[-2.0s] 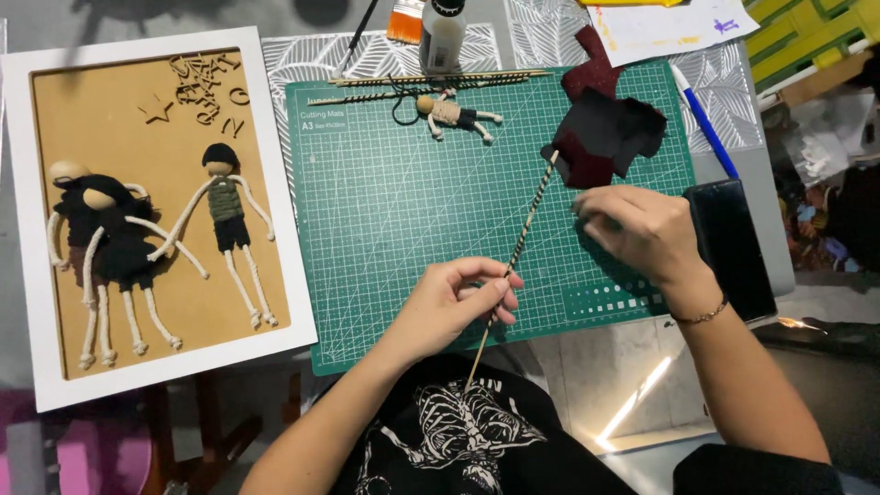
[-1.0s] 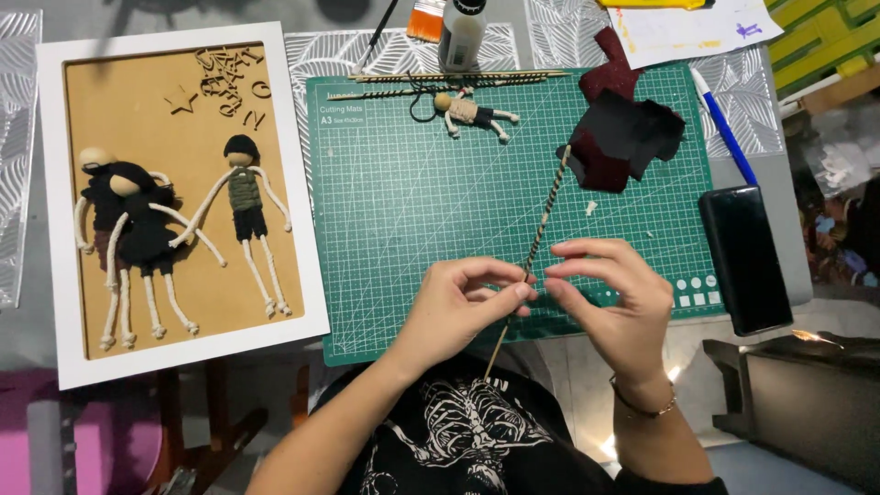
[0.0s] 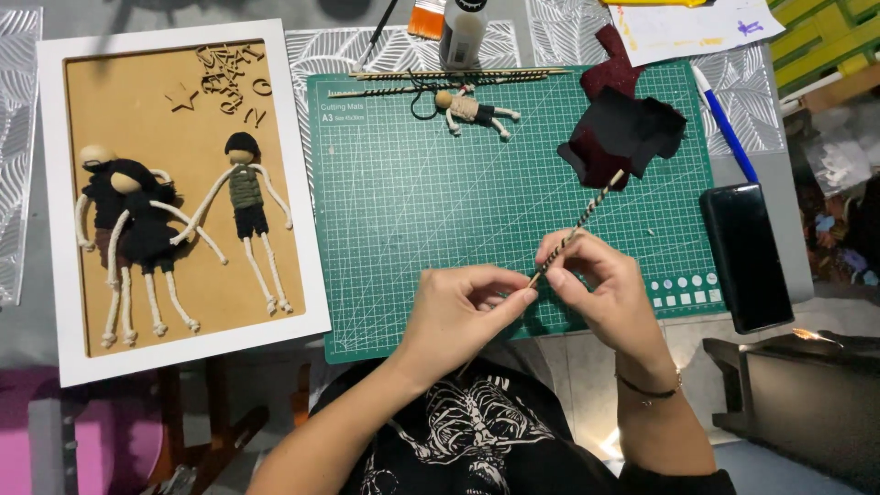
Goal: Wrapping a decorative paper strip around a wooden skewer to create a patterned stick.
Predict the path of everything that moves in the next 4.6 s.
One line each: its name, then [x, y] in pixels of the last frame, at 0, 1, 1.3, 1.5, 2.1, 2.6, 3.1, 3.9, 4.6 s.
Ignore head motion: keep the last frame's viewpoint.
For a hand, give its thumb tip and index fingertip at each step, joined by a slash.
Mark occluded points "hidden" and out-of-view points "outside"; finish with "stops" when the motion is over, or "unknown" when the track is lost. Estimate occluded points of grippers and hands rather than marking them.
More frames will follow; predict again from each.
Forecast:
wooden skewer with black spiral wrapping: [539, 275] [525, 260] [524, 254] [523, 252] [518, 250] [510, 251] [526, 262] [510, 257] [512, 270]
left hand: [531, 292]/[532, 279] [524, 281]/[529, 266] [518, 275]/[523, 263] [519, 277]/[500, 245] [514, 254]/[512, 242] [509, 255]/[500, 251] [513, 264]/[515, 259] [512, 264]/[511, 258] [496, 253]/[509, 250]
right hand: [545, 271]/[550, 281] [530, 265]/[522, 247] [519, 266]/[516, 256] [512, 262]/[516, 250] [527, 254]/[525, 246] [510, 251]/[517, 257] [528, 255]/[529, 262] [579, 239]/[581, 241] [593, 221]/[588, 207]

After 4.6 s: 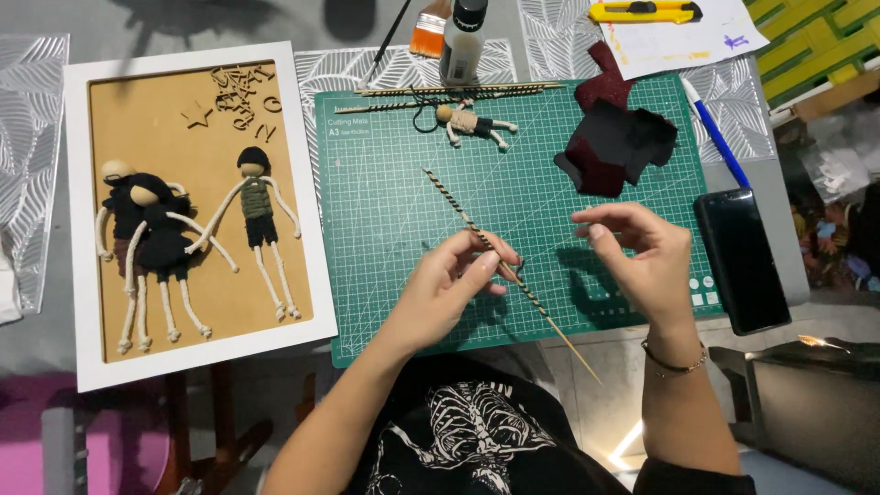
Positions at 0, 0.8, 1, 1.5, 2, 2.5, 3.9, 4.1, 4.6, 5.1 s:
wooden skewer with black spiral wrapping: [512, 274] [507, 277] [505, 282] [513, 279] [516, 280] [518, 280] [461, 275] stops
left hand: [495, 257]/[508, 254] [511, 268]/[523, 257] [509, 273]/[522, 262] [514, 286]/[523, 265] [520, 272]/[537, 266] [525, 269]/[538, 265] [508, 260]/[493, 282] [507, 264]/[499, 275] [506, 265]/[504, 272] [509, 270]/[508, 275]
right hand: [588, 226]/[583, 212] [602, 230]/[597, 225] [618, 218]/[618, 210] [525, 247]/[536, 237] [524, 257]/[536, 253] [534, 253]/[543, 257] [536, 261]/[539, 264] [535, 261]/[546, 264] [539, 277]/[537, 271] [536, 277]/[541, 272]

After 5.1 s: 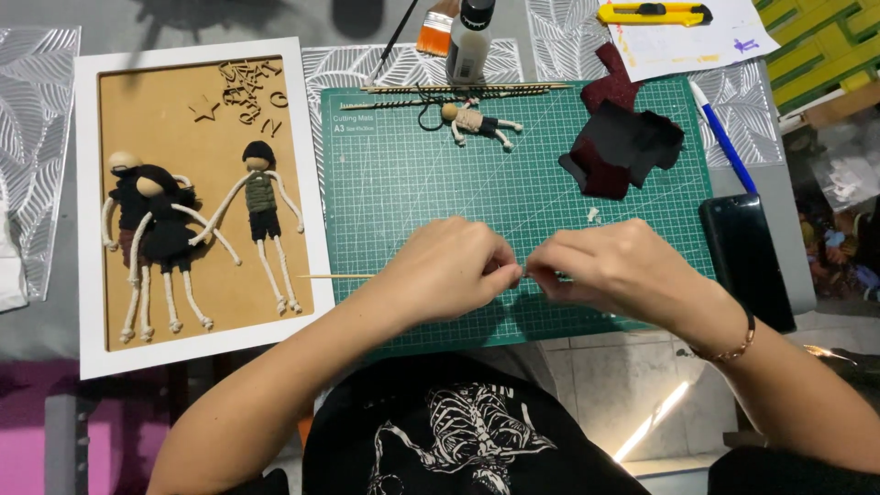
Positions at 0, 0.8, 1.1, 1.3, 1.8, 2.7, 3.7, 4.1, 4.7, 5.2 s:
wooden skewer with black spiral wrapping: [461, 275] [463, 277] [465, 280] [464, 285] [461, 285] [457, 283] [462, 276] [461, 278] [443, 287] [437, 290]
left hand: [510, 267]/[509, 272] [515, 270]/[510, 277] [515, 273]/[508, 282] [516, 285]/[510, 291] [518, 280]/[509, 289] [514, 277]/[508, 285] [524, 276]/[522, 277] [529, 279]/[529, 275] [526, 281]/[525, 278] [523, 299]/[522, 290]
right hand: [538, 275]/[542, 270] [546, 275]/[561, 280] [548, 274]/[561, 279] [547, 281]/[554, 283] [555, 267]/[549, 280] [547, 273]/[538, 274] [547, 267]/[544, 271] [554, 268]/[546, 271] [538, 265]/[535, 273] [534, 261]/[528, 267]

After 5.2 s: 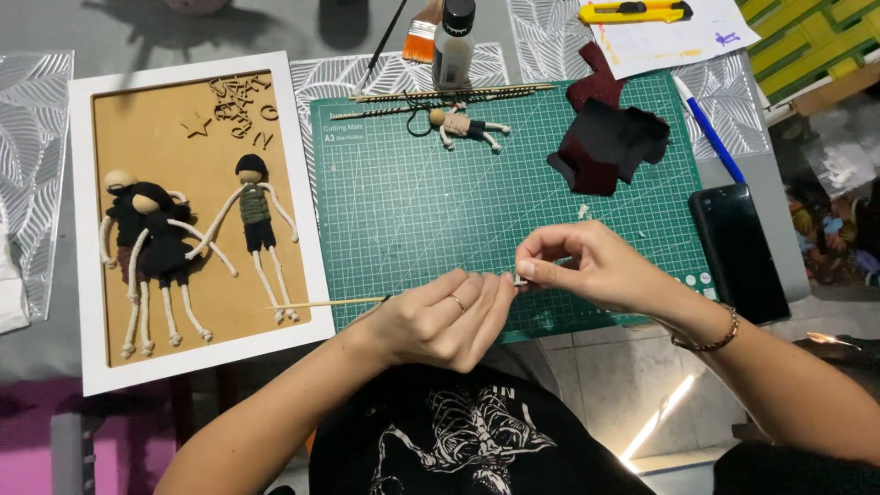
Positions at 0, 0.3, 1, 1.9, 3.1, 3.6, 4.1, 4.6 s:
wooden skewer with black spiral wrapping: [426, 294] [436, 310] [430, 289] [442, 289] [430, 301] [431, 281] [439, 268] [443, 270]
left hand: [508, 299]/[508, 291] [509, 317]/[513, 309] [498, 278]/[492, 278] [490, 283]/[511, 273] [506, 302]/[504, 297] [501, 279]/[500, 276] [506, 268]/[506, 265] [499, 272]/[499, 274]
right hand: [522, 261]/[516, 268] [556, 223]/[549, 227] [588, 204]/[591, 202] [537, 273]/[526, 274] [538, 298]/[534, 289] [597, 217]/[591, 197] [557, 264]/[548, 248] [536, 271]/[537, 270]

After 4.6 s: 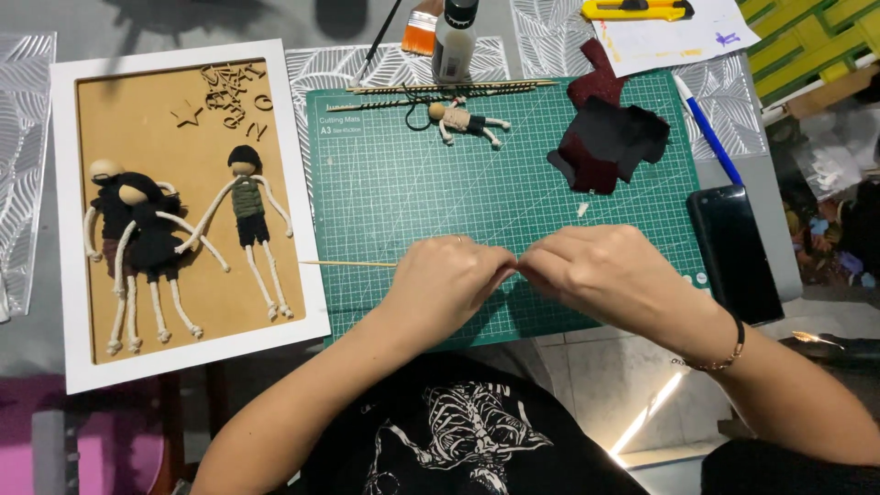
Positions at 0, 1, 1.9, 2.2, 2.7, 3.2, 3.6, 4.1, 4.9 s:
wooden skewer with black spiral wrapping: [443, 265] [448, 271] [460, 279] [439, 260] [449, 269] [439, 261] [442, 260] [450, 266] [459, 276]
left hand: [500, 269]/[500, 270] [513, 285]/[513, 284] [525, 290]/[530, 300] [501, 257]/[508, 249] [507, 255]/[513, 252] [503, 253]/[513, 253] [513, 254]/[516, 245] [508, 260]/[523, 249] [511, 262]/[521, 250]
right hand: [536, 268]/[538, 266] [536, 288]/[542, 292] [539, 305]/[542, 316] [528, 331]/[519, 328] [536, 251]/[526, 256] [544, 246]/[541, 248] [546, 245]/[541, 244] [548, 267]/[541, 274] [565, 261]/[577, 259]

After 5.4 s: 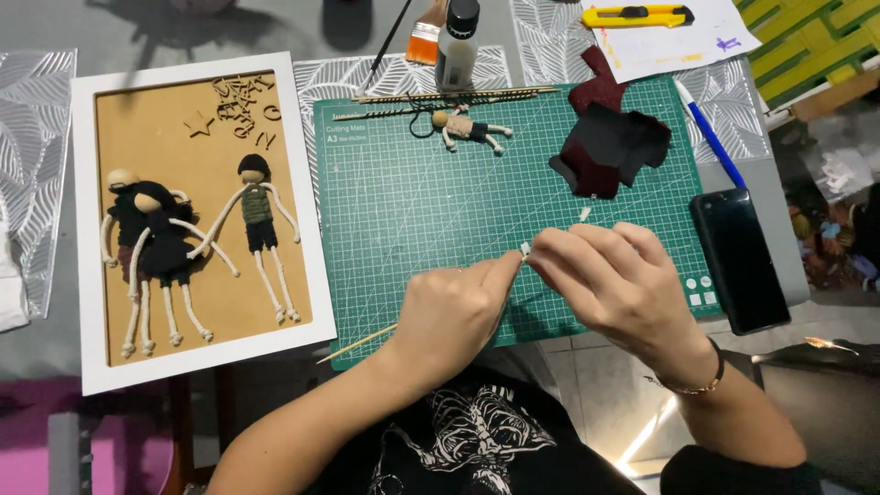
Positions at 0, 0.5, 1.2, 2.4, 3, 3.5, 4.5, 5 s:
wooden skewer with black spiral wrapping: [454, 294] [463, 296] [475, 288] [476, 282] [467, 285] [473, 288] [474, 284] [466, 275]
left hand: [499, 270]/[518, 260] [515, 271]/[529, 255] [515, 269]/[530, 264] [510, 250]/[519, 246] [512, 256]/[525, 237] [517, 262]/[535, 248] [505, 257]/[511, 218] [504, 252]/[516, 236]
right hand: [534, 246]/[539, 251] [535, 267]/[547, 263] [523, 261]/[536, 259] [561, 259]/[578, 245] [532, 239]/[556, 260] [537, 257]/[541, 271] [525, 244]/[574, 202] [528, 248]/[553, 206]

